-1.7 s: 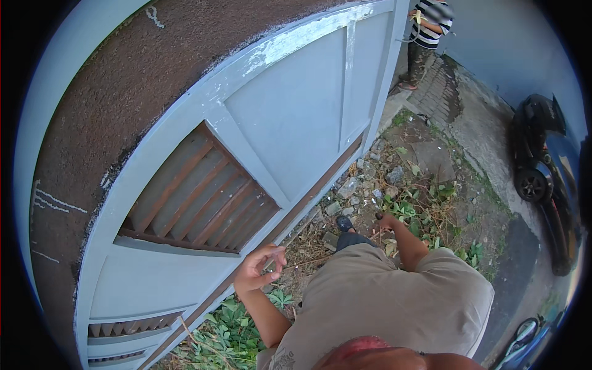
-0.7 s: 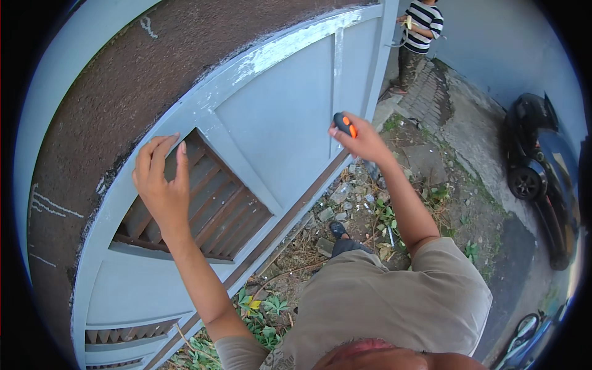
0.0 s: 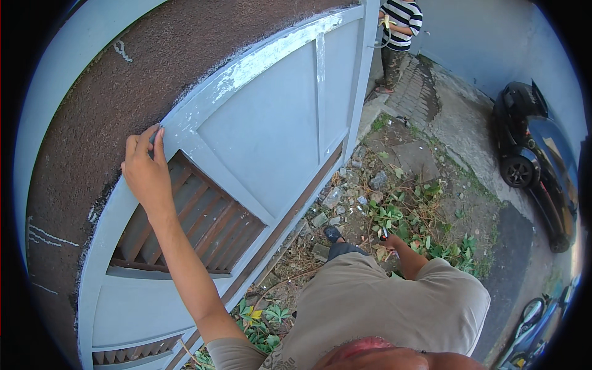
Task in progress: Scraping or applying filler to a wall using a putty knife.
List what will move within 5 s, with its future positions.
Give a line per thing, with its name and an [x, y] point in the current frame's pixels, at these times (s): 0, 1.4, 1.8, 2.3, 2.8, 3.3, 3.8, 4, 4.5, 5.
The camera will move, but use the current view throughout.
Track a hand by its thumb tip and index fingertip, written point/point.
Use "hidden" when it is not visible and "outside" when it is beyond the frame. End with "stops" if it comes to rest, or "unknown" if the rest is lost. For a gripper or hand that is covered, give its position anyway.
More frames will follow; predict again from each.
putty knife with black and orange handle: [385, 237] [372, 230] [373, 228] [371, 232] [375, 210] [355, 170] [359, 175] [502, 206] [496, 192] [437, 159]
left hand: [159, 133]/[154, 128] [154, 132]/[150, 130] [151, 150]/[148, 151] [153, 191]/[155, 189] [182, 203]/[173, 196] [195, 221]/[177, 206] [194, 231]/[173, 215] [194, 235]/[172, 219] [172, 257]/[180, 255] [180, 250]/[179, 249]
right hand: [378, 245]/[386, 247] [363, 232]/[368, 231] [362, 227]/[367, 226] [361, 234]/[367, 234] [362, 203]/[368, 205] [355, 198]/[338, 194] [360, 193]/[335, 177] unknown

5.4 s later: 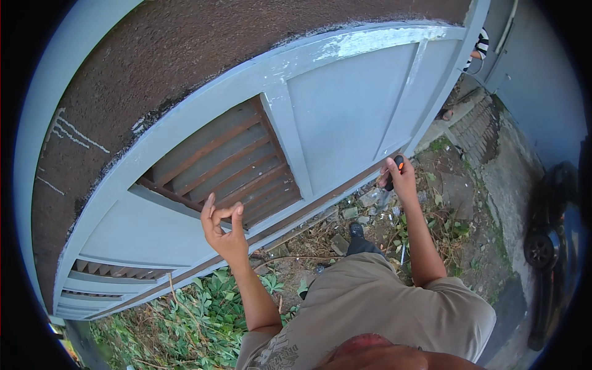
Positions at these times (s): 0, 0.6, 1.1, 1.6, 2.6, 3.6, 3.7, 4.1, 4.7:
putty knife with black and orange handle: [391, 179] [297, 50] [318, 75] [298, 80] [283, 81] [309, 84] [268, 92] [313, 130] [278, 199]
left hand: [232, 208]/[217, 199] [253, 262]/[250, 258] [234, 262]/[232, 259] [238, 265]/[235, 261] [238, 273]/[233, 269] [241, 271]/[234, 266] [243, 270]/[236, 265] [249, 271]/[240, 267] [281, 261]/[278, 252]
right hand: [390, 157]/[390, 165] [371, 8]/[348, 20] [326, 40]/[324, 54] [368, 48]/[348, 55] [376, 64]/[333, 66] [324, 42]/[315, 61] [342, 52]/[328, 70] [358, 115]/[338, 110] [304, 194]/[299, 182]

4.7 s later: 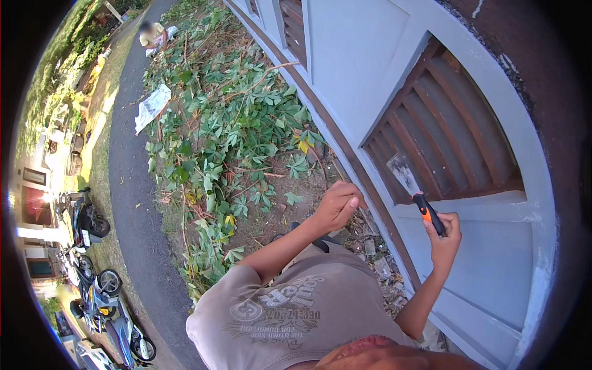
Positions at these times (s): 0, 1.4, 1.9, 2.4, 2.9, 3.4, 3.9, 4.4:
putty knife with black and orange handle: [418, 196] [496, 263] [427, 274] [406, 224] [383, 300] [357, 313] [372, 309] [370, 305]
left hand: [363, 206]/[370, 201] [391, 259]/[392, 240] [389, 253]/[391, 240] [351, 231]/[351, 219] [425, 231]/[429, 214] [522, 267]/[544, 244] [524, 257]/[545, 236] [521, 262]/[546, 244]
right hand: [423, 224]/[434, 219] [488, 282]/[500, 278] [421, 259]/[421, 262] [407, 248]/[414, 238] [383, 296]/[378, 304] [361, 308]/[353, 312] [369, 310]/[362, 312] [366, 302]/[365, 305]

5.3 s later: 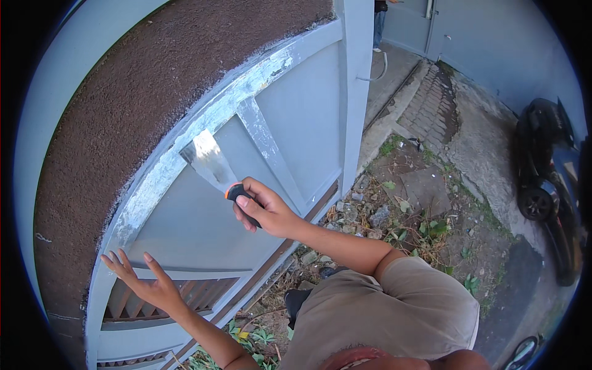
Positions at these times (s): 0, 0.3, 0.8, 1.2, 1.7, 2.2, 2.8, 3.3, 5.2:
putty knife with black and orange handle: [227, 183] [253, 155] [213, 183] [208, 185] [198, 187] [205, 205] [212, 192] [223, 184] [227, 183]
left hand: [140, 257]/[108, 257] [152, 267]/[132, 259] [188, 281]/[178, 273] [194, 279]/[186, 271] [200, 298]/[192, 290] [205, 301]/[197, 295] [209, 300]/[199, 293] [211, 299]/[201, 293] [209, 320]/[200, 315]
right hand: [237, 205]/[234, 207] [253, 157]/[249, 181] [215, 182]/[221, 204] [209, 185]/[215, 209] [202, 189]/[207, 213] [207, 204]/[215, 228] [216, 193]/[227, 212] [221, 184]/[234, 204] [264, 139]/[253, 166]

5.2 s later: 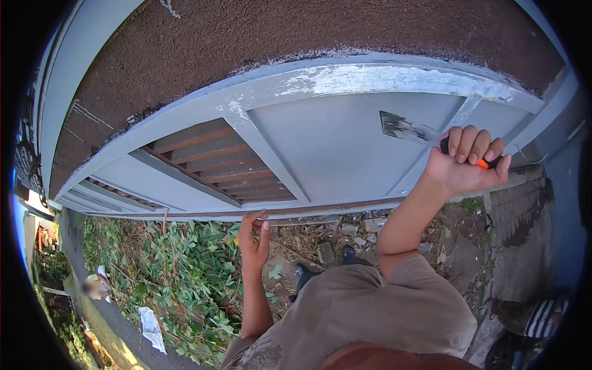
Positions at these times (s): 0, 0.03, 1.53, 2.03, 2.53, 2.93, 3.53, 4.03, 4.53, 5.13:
putty knife with black and orange handle: [441, 142] [438, 136] [366, 117] [363, 112] [361, 122] [350, 112] [356, 97] [355, 103] [342, 97] [367, 122]
left hand: [266, 223]/[263, 212] [263, 225]/[260, 215] [236, 235]/[231, 225] [242, 246]/[237, 235] [253, 254]/[248, 246] [258, 255]/[251, 247] [261, 254]/[252, 245] [262, 254]/[255, 248] [265, 246]/[258, 239] [264, 247]/[255, 239]
right hand: [498, 147]/[477, 154] [494, 143]/[471, 148] [462, 175]/[428, 152] [440, 153]/[410, 136] [426, 154]/[408, 135] [425, 131]/[403, 122] [444, 137]/[419, 121] [459, 156]/[428, 132] [434, 122]/[408, 111] [320, 101]/[327, 105]

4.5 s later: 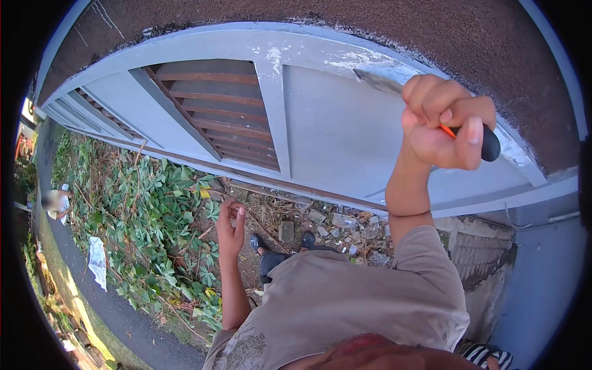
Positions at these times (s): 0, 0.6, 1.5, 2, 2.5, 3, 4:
putty knife with black and orange handle: [416, 100] [428, 136] [354, 185] [403, 146] [389, 125] [387, 131] [379, 125]
left hand: [241, 211]/[236, 200] [240, 211]/[232, 200] [238, 180]/[237, 164] [267, 179]/[270, 164] [230, 188]/[233, 174] [230, 181]/[234, 169] [241, 159]/[250, 147]
right hand: [493, 168]/[468, 144] [397, 92]/[390, 98] [357, 209]/[361, 195] [401, 166]/[401, 153] [389, 144]/[399, 124] [386, 147]/[392, 131] [382, 137]/[386, 126]

